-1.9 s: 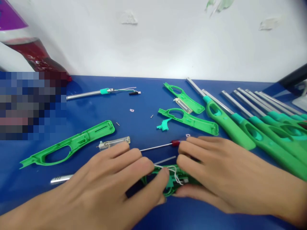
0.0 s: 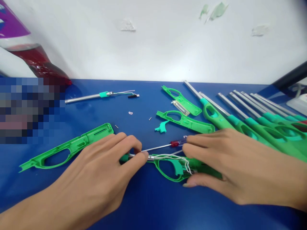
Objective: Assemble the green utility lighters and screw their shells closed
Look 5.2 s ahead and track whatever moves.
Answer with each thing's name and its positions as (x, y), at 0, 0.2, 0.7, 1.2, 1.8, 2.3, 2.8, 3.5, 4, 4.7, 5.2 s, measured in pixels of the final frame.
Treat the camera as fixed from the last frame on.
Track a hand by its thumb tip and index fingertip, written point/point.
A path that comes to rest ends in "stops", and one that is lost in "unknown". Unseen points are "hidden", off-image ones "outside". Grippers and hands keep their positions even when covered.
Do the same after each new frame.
green lighter shell half with teal trigger: (185, 167) (185, 167) (184, 169) (177, 173) (175, 170) (175, 172) (173, 171) (172, 171) (171, 172) (170, 171) (174, 171)
metal nozzle tube with teal collar and wires: (126, 157) (121, 156) (123, 157) (118, 159) (120, 160) (121, 159) (78, 159) (80, 159) (79, 162) stops
left hand: (128, 155)/(144, 162) (125, 156)/(141, 167) (128, 157)/(145, 168) (133, 158)/(146, 159) (129, 160)/(154, 161) (132, 159)/(154, 161) (133, 160)/(157, 160) (127, 163)/(158, 161) (124, 168)/(158, 161) (125, 167)/(158, 159) (131, 166)/(156, 163)
right hand: (184, 179)/(197, 170) (183, 178)/(194, 168) (181, 180)/(195, 171) (182, 162)/(182, 162) (184, 153)/(172, 154) (191, 157)/(178, 163) (187, 161)/(176, 164) (199, 170)/(173, 165) (204, 174)/(173, 166) (199, 172)/(174, 165) (194, 167)/(173, 165)

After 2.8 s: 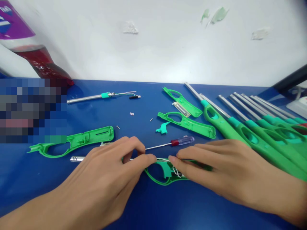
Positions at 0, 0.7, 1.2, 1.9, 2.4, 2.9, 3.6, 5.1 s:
metal nozzle tube with teal collar and wires: (81, 159) (83, 160) (82, 162) (82, 162) (81, 163) (113, 165) stops
left hand: (134, 161)/(158, 161) (129, 164)/(159, 162) (126, 169)/(160, 163) (126, 168)/(159, 160) (133, 167)/(158, 164) (118, 117)/(128, 116) (115, 116)/(120, 120) (125, 126)/(133, 118)
right hand: (189, 163)/(177, 165) (200, 172)/(175, 166) (206, 176)/(174, 167) (201, 174)/(175, 167) (195, 169)/(174, 166) (193, 152)/(178, 150) (201, 119)/(188, 116) (198, 118)/(182, 118)

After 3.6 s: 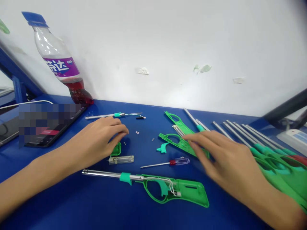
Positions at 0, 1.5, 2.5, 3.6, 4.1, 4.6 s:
clear gas tank: (178, 131) (179, 132) (185, 139) (189, 141) (188, 137) (171, 179)
left hand: (126, 133)/(128, 136) (132, 142)/(139, 135) (129, 149)/(137, 155) (146, 191)/(153, 194) (164, 220)/(169, 193) (143, 171)/(155, 168)
right hand: (194, 142)/(184, 138) (193, 140)/(180, 139) (194, 140)/(186, 136) (199, 142)/(187, 142) (200, 146)/(186, 132) (186, 177)/(167, 175)

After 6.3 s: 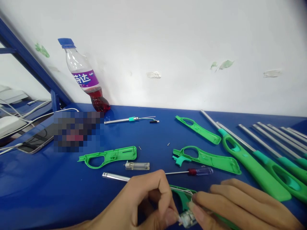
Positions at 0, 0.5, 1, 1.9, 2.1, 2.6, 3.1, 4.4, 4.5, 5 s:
green lighter shell half with teal trigger: (187, 198) (187, 198) (187, 198) (191, 197) (192, 202) (188, 215) (188, 221) stops
metal nozzle tube with teal collar and wires: (122, 179) (122, 179) (122, 179) (113, 180) (112, 181) (112, 188) stops
clear gas tank: hidden hidden hidden (211, 202) (215, 210) outside (210, 227) (190, 201) (190, 201) (188, 202)
left hand: (180, 212)/(160, 215) outside/(150, 223) (176, 204)/(184, 201) (173, 195)/(177, 181) (169, 203)/(177, 184) (175, 199)/(180, 196) (173, 196)/(177, 206) (168, 193)/(175, 202) (169, 194)/(177, 201) (170, 195)/(177, 204)

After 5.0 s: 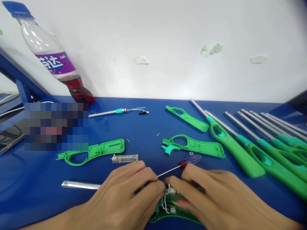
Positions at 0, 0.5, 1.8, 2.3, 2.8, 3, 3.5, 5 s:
metal nozzle tube with teal collar and wires: (92, 187) (93, 186) (94, 187) (94, 187) (94, 187) (93, 187) (92, 186) (99, 185)
clear gas tank: (174, 190) (173, 191) (175, 193) (174, 194) (173, 194) (175, 190) (179, 190) (176, 198)
left hand: (156, 185)/(164, 192) (154, 188)/(163, 196) (153, 186)/(160, 198) (153, 187)/(164, 195) (155, 189)/(162, 198) (157, 186)/(164, 189) (165, 214)/(162, 179) (163, 205)/(161, 199)
right hand: (185, 197)/(172, 187) (180, 198)/(168, 184) (190, 187)/(172, 184) (188, 188)/(174, 190) (186, 188)/(173, 191) (186, 189)/(172, 182) (183, 190)/(181, 190) (190, 194)/(182, 201)

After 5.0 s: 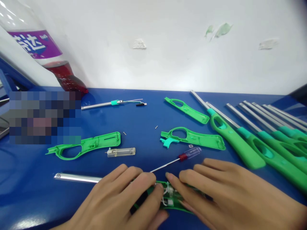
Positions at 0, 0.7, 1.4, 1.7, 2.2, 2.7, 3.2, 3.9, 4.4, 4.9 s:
green lighter shell half with teal trigger: (175, 198) (174, 196) (173, 196) (174, 196) (168, 198) stops
metal nozzle tube with teal collar and wires: (93, 180) (88, 187) (95, 182) (96, 185) (101, 187) stops
clear gas tank: (174, 190) (173, 189) (188, 188) stops
green lighter shell half: (193, 138) (193, 138) (193, 138) (193, 138) (189, 136) (186, 134) (185, 132) (212, 108) (232, 102) (207, 116)
green lighter shell half: (188, 111) (188, 111) (188, 111) (188, 111) (188, 111) (188, 111) (188, 111) (188, 111) (188, 111) (182, 104)
green lighter shell half: (87, 144) (87, 144) (87, 144) (87, 144) (87, 144) (89, 149) (99, 142) stops
left hand: (160, 200)/(158, 193) (162, 200)/(162, 197) (168, 205)/(164, 189) (170, 221)/(165, 193) (126, 139)/(132, 144) (117, 135)/(108, 136) (117, 132)/(113, 137) (113, 113)/(112, 104) (106, 98)/(112, 98) (109, 100)/(114, 98)
right hand: (189, 187)/(179, 194) (188, 184)/(172, 184) (199, 154)/(184, 147) (201, 142)/(189, 139) (201, 144)/(187, 138) (205, 143)/(186, 138) (205, 144)/(187, 135) (214, 116)/(210, 110) (211, 108)/(217, 106) (198, 120)/(207, 123)

